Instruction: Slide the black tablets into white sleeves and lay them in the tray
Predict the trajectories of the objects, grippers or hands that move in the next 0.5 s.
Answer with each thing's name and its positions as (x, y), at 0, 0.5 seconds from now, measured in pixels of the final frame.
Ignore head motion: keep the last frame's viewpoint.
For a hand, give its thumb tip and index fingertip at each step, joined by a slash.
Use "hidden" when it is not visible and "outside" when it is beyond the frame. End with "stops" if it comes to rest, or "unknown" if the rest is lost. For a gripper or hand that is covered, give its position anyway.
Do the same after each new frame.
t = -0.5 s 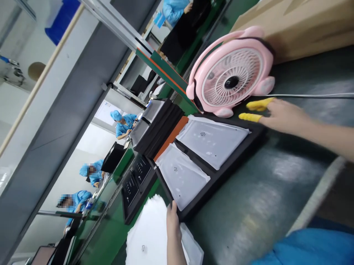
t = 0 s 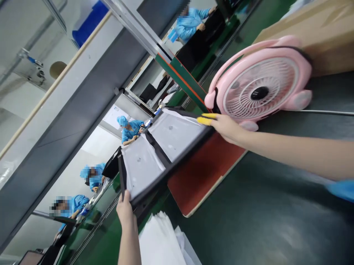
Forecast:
black foam tray: (160, 158) (157, 130)
tablet in white sleeve: (176, 132) (158, 118)
tablet in white sleeve: (141, 163) (144, 136)
right hand: (199, 121)/(199, 116) (175, 99)/(179, 99)

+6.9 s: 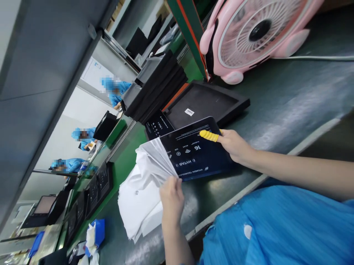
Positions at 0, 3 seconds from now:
white sleeve: (156, 163) (198, 107)
left hand: (173, 177)/(177, 187) (176, 124)/(170, 118)
right hand: (202, 138)/(205, 139) (191, 144)/(187, 141)

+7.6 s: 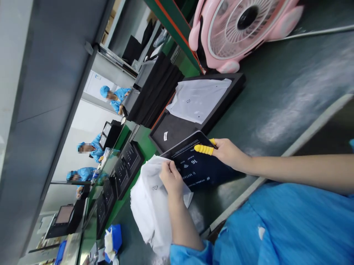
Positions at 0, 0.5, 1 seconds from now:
black tablet: (199, 163) (198, 169) (188, 187)
white sleeve: hidden (165, 184) (173, 190)
right hand: (198, 151)/(203, 153) (193, 154)/(199, 159) (183, 170)/(188, 172)

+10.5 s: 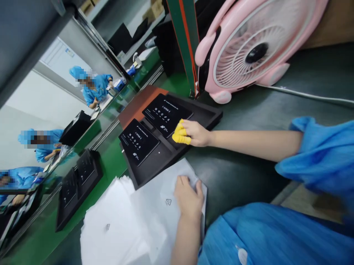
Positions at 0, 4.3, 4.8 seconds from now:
black foam tray: (166, 136) (174, 128) (174, 128)
black tablet: (167, 115) hidden (187, 225)
white sleeve: (169, 202) hidden (150, 254)

